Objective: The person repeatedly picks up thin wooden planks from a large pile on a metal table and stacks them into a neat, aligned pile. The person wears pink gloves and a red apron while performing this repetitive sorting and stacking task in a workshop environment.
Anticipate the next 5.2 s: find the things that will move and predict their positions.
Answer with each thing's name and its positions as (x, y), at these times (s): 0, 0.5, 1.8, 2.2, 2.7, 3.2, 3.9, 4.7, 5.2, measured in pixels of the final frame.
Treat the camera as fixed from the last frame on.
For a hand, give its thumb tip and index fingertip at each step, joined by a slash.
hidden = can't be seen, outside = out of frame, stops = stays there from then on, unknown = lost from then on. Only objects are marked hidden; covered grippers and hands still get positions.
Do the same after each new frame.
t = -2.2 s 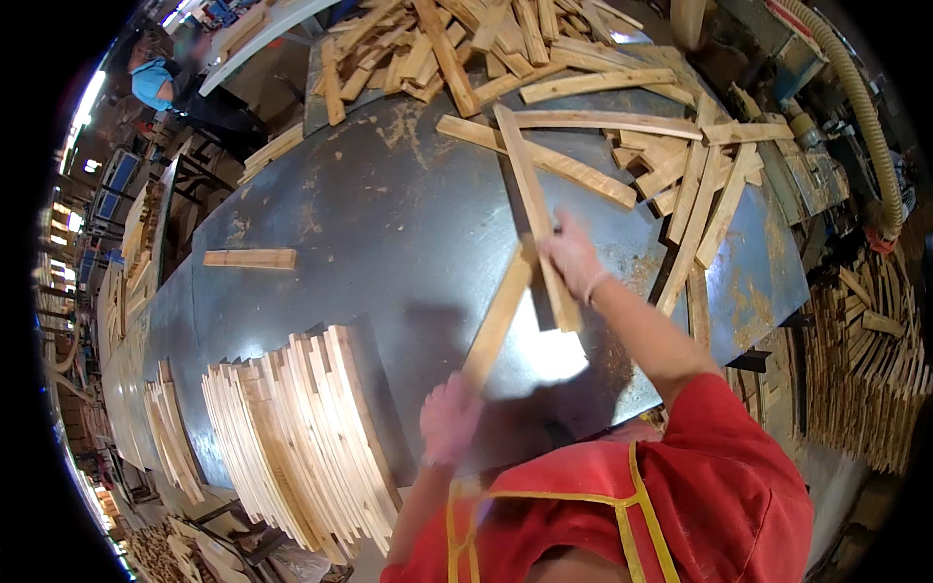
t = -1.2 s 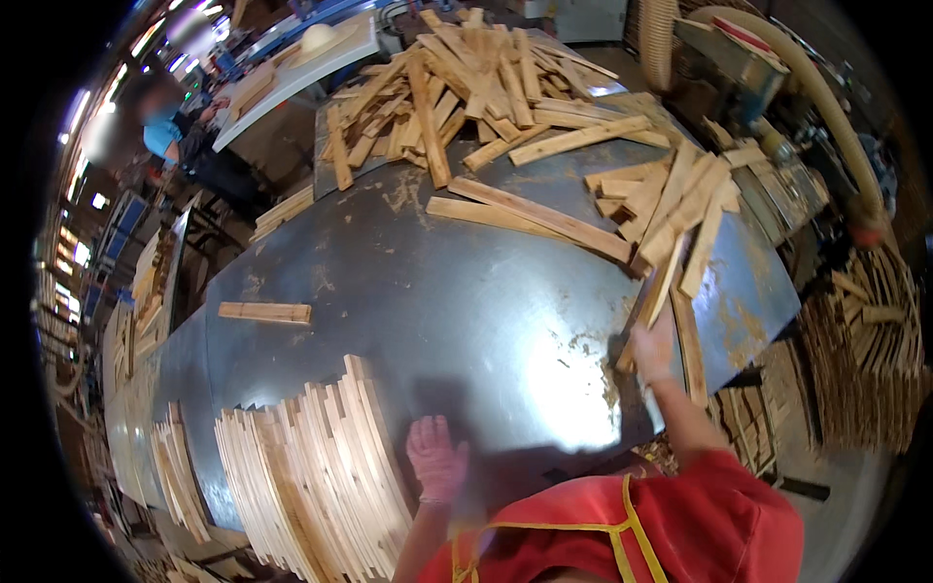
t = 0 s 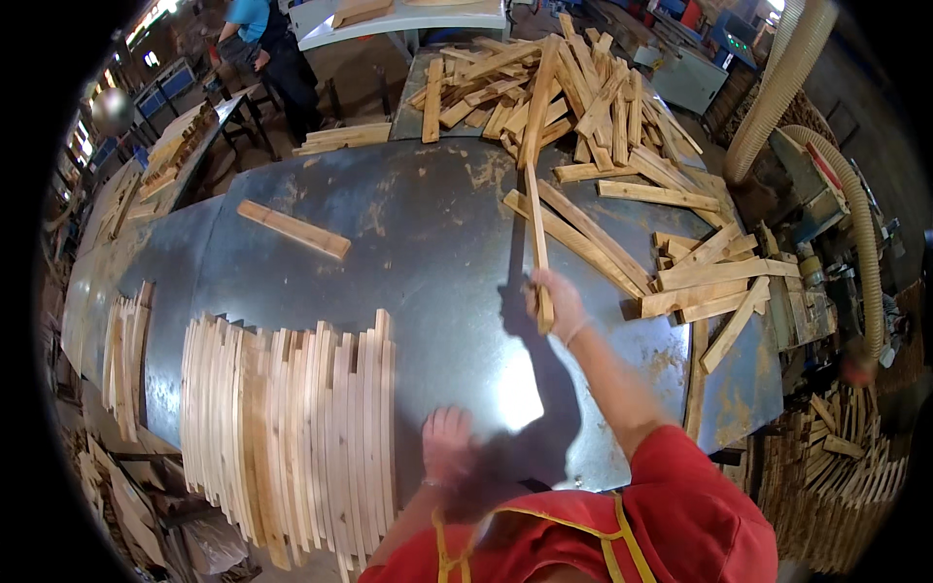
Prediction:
tan wooden plank: (571, 242) (571, 242) (518, 342) (552, 369) (552, 369) (552, 369) (552, 369) (552, 369) (513, 390)
reddish wooden plank: (593, 233) (593, 233) (542, 322) (575, 357) (575, 357) (575, 357) (575, 357) (575, 357) (529, 387)
light wooden plank: (536, 240) (518, 335) (390, 397) hidden hidden hidden hidden hidden hidden
light wooden plank: (717, 273) (717, 273) (571, 373) (514, 438) (439, 413) hidden hidden hidden hidden
light wooden plank: (697, 296) (697, 296) (697, 296) (697, 296) (651, 365) (663, 319) (456, 425) hidden hidden
light wooden plank: hidden hidden hidden (703, 321) (703, 321) (605, 382) (453, 431) hidden hidden
brown wooden plank: (695, 379) (695, 379) (695, 379) (695, 379) (695, 379) (695, 379) (695, 379) (574, 391) (436, 423)
left hand: (478, 439)/(467, 414) (465, 432)/(454, 409) (390, 453)/(370, 423) (449, 434)/(419, 412) (415, 439)/(399, 407) (563, 446)/(549, 393) (450, 440)/(423, 407) (560, 433)/(545, 401) (423, 452)/(403, 424)
right hand: (533, 274)/(533, 275) (492, 405)/(515, 375) (558, 404)/(564, 361) (476, 471)/(474, 440) (681, 347)/(681, 349) (585, 391)/(584, 377) (450, 504)/(441, 480) (555, 456)/(556, 432) (528, 442)/(542, 400)

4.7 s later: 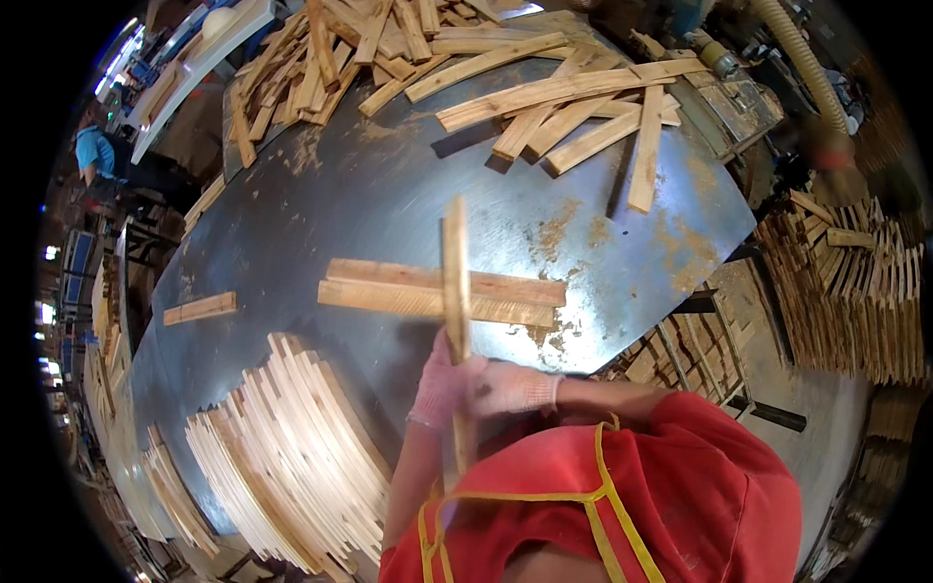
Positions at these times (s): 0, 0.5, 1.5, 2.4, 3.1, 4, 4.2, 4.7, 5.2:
tan wooden plank: (432, 303) (406, 339) hidden hidden hidden hidden hidden hidden hidden
reddish wooden plank: (437, 280) (417, 329) hidden hidden hidden hidden hidden hidden hidden
brown wooden plank: (458, 313) (348, 403) hidden hidden hidden hidden hidden hidden hidden
long wooden plank: (539, 96) (539, 96) (366, 196) (371, 399) hidden hidden hidden hidden hidden
tan wooden plank: hidden hidden (461, 153) (558, 151) (505, 276) (448, 303) (392, 332) (387, 312) (383, 283)
light wooden plank: hidden hidden hidden (528, 143) (502, 198) (459, 297) (379, 308) (393, 306) (407, 305)
long wooden plank: hidden hidden hidden hidden hidden (576, 92) (576, 92) (495, 110) (408, 221)
left hand: (473, 359)/(450, 331) (375, 430)/(344, 415) (386, 432)/(359, 409) (398, 409)/(359, 388) (491, 357)/(458, 318) (475, 383)/(440, 361) (428, 349)/(413, 340) (428, 376)/(409, 378) (435, 346)/(384, 333)
right hand: (476, 387)/(473, 359) (450, 381)/(447, 332) (485, 151)/(482, 130) (419, 451)/(417, 439) (520, 159)/(507, 143) (495, 330)/(478, 301) (464, 323)/(445, 291) (538, 123)/(515, 99) (410, 295)/(412, 269)

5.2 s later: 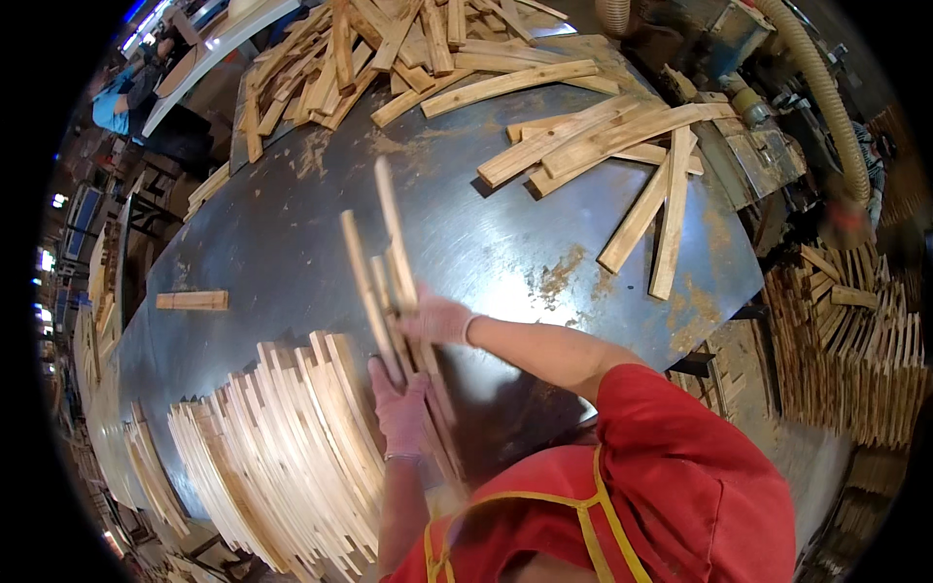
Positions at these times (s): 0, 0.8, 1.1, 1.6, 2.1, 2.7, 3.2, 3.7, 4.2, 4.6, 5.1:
tan wooden plank: (376, 313) (371, 324) (378, 341) (364, 335) (355, 292) (354, 301) (368, 332) (376, 333) (333, 15) hidden hidden
light wooden plank: (399, 335) (389, 342) (393, 359) (381, 352) (364, 330) (366, 332) (384, 352) (393, 349) outside hidden hidden
long wooden plank: (404, 277) (383, 314) (377, 354) (375, 350) (377, 286) (378, 291) (370, 360) (388, 342) outside hidden hidden
bark-marked wooden plank: (598, 146) (484, 228) (477, 290) (400, 330) (385, 306) (385, 306) (400, 333) (414, 330) outside hidden hidden
light wooden plank: hidden (593, 163) (593, 163) (593, 163) (593, 175) (536, 183) (494, 266) (426, 325) outside hidden hidden
tan wooden plank: hidden hidden hidden hidden hidden (538, 199) (519, 239) (519, 239) (519, 239) (519, 239) (507, 263)
light wooden plank: hidden hidden hidden hidden hidden hidden hidden (675, 111) (675, 111) (599, 147) (439, 293)
left hand: (422, 378)/(373, 358) (432, 391)/(385, 360) (435, 399)/(391, 370) (432, 402)/(384, 370) (408, 394)/(368, 361) (410, 388)/(369, 355) (430, 401)/(389, 377) (426, 407)/(381, 394) (357, 69)/(310, 61) (447, 395)/(415, 364) (459, 420)/(428, 394)
right hand: (403, 327)/(409, 297) (494, 229)/(497, 228) (487, 300)/(477, 282) (493, 338)/(492, 331) (636, 137)/(639, 146) (555, 162)/(567, 157) (481, 230)/(487, 209) (431, 408)/(427, 372) (425, 31)/(437, 20) (600, 168)/(582, 137) (505, 277)/(479, 248)

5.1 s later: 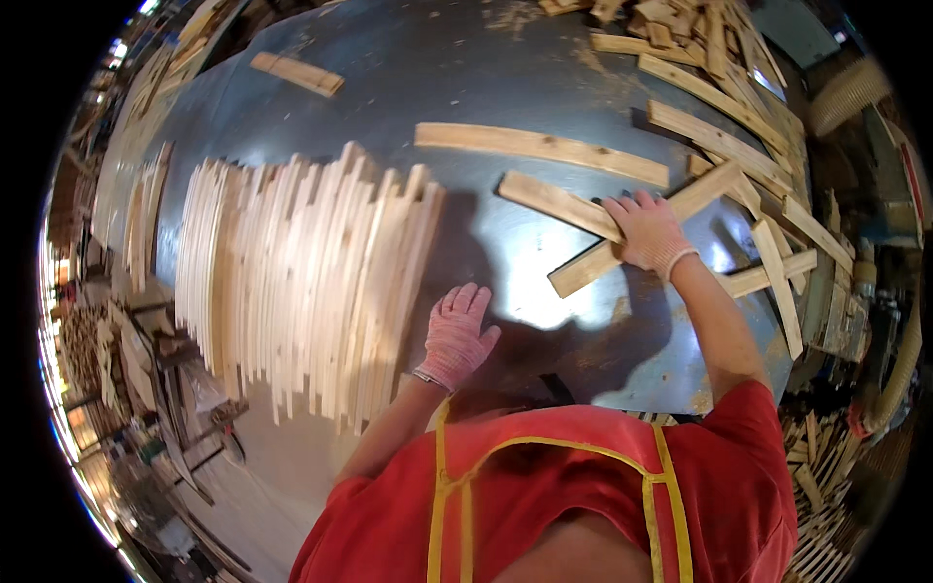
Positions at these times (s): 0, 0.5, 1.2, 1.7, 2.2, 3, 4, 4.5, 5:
tan wooden plank: (641, 233) (526, 294) (418, 281) hidden hidden hidden hidden hidden hidden
long knotty wooden plank: (542, 146) (542, 146) (542, 146) (542, 146) (542, 146) (542, 146) (511, 242) (425, 282) hidden
light wooden plank: (580, 214) (482, 256) (412, 272) hidden hidden hidden hidden hidden hidden
tan wooden plank: hidden hidden (736, 209) (615, 165) (578, 223) (613, 72) hidden hidden hidden
brown wooden plank: hidden hidden hidden hidden hidden hidden (739, 210) (739, 210) (621, 273)
light wooden plank: hidden hidden hidden hidden hidden hidden (772, 222) (772, 222) (685, 251)
left hand: (491, 332)/(481, 291) (446, 380)/(417, 338) (410, 358)/(402, 329) (417, 345)/(405, 333) (496, 370)/(484, 338) (431, 332)/(405, 299) (436, 322)/(418, 281) (421, 317)/(420, 284) (434, 323)/(426, 284)
right hand: (622, 241)/(616, 202) (507, 248)/(552, 210) (714, 204)/(712, 181) (569, 158)/(565, 120) (626, 125)/(582, 121) (616, 147)/(617, 138) (483, 377)/(489, 325) (666, 209)/(666, 202) (608, 270)/(604, 256)

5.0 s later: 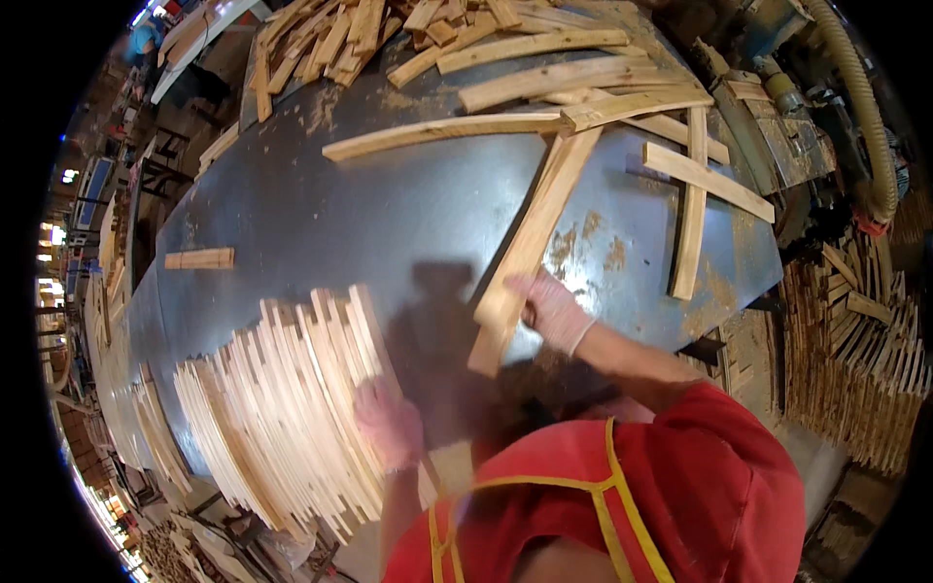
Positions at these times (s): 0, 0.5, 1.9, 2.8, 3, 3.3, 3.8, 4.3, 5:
brown wooden plank: (522, 270) (416, 346) (331, 195) (331, 195) (331, 195) (331, 195) (399, 149) (568, 199) (478, 315)
light wooden plank: (547, 219) (450, 402) outside hidden hidden hidden hidden hidden hidden
long wooden plank: (442, 128) (442, 128) (442, 128) (485, 261) (425, 338) (417, 324) hidden hidden hidden
yellowish wooden plank: hidden hidden hidden (634, 206) (634, 206) (634, 206) (634, 206) (594, 239) (491, 313)
long pale wooden plank: hidden hidden hidden hidden hidden hidden (575, 111) (575, 111) (400, 216)
left hand: (407, 400)/(380, 374) (440, 387)/(445, 369) (510, 359)/(485, 334) (443, 407)/(413, 388) (445, 408)/(412, 390) (443, 427)/(421, 400) (424, 430)/(402, 411) (425, 429)/(390, 401) (498, 414)/(453, 374)
right hand: (516, 272)/(510, 260) (496, 383)/(474, 364) (465, 0)/outside (477, 339)/(487, 293) (449, 412)/(444, 380) (369, 250)/(375, 241) (457, 209)/(448, 172) (585, 324)/(612, 277) (498, 258)/(486, 238)

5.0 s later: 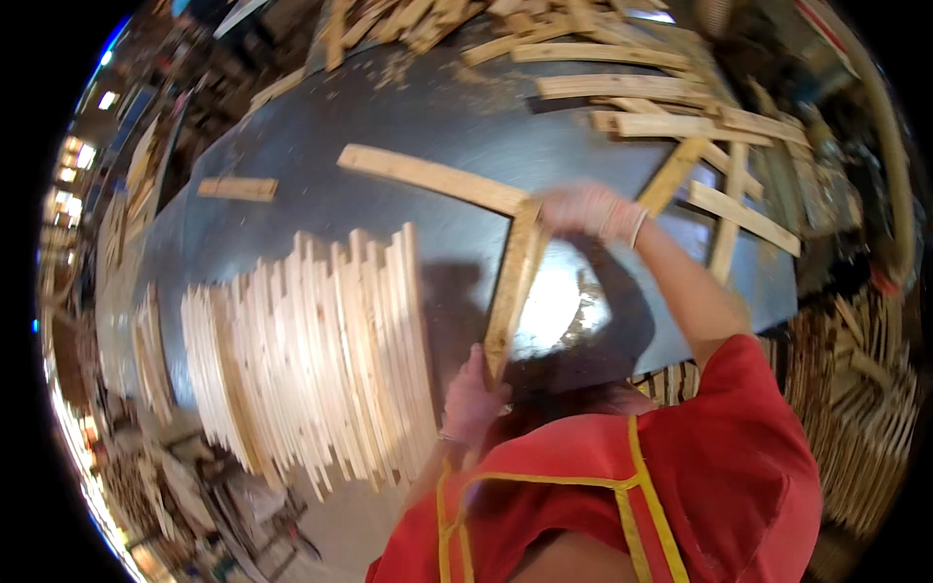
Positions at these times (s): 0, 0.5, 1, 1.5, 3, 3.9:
brown wooden plank: (506, 291) (491, 329) (455, 317) hidden hidden hidden
yellowish wooden plank: (522, 289) (498, 319) (446, 338) hidden hidden hidden
long pale wooden plank: (452, 181) (481, 139) (468, 310) hidden hidden hidden
bundle of aligned wooden planks: hidden (412, 360) (412, 360) (443, 327) (446, 341) (425, 353)
left hand: (509, 392)/(471, 345) (521, 413)/(470, 385) (460, 419)/(434, 407) (451, 467)/(451, 459) (377, 390)/(368, 364) (438, 456)/(446, 446)
right hand: (541, 233)/(531, 216) (510, 177)/(498, 149) (487, 397)/(484, 362) (456, 275)/(467, 256) (511, 368)/(506, 330) (464, 368)/(460, 340)

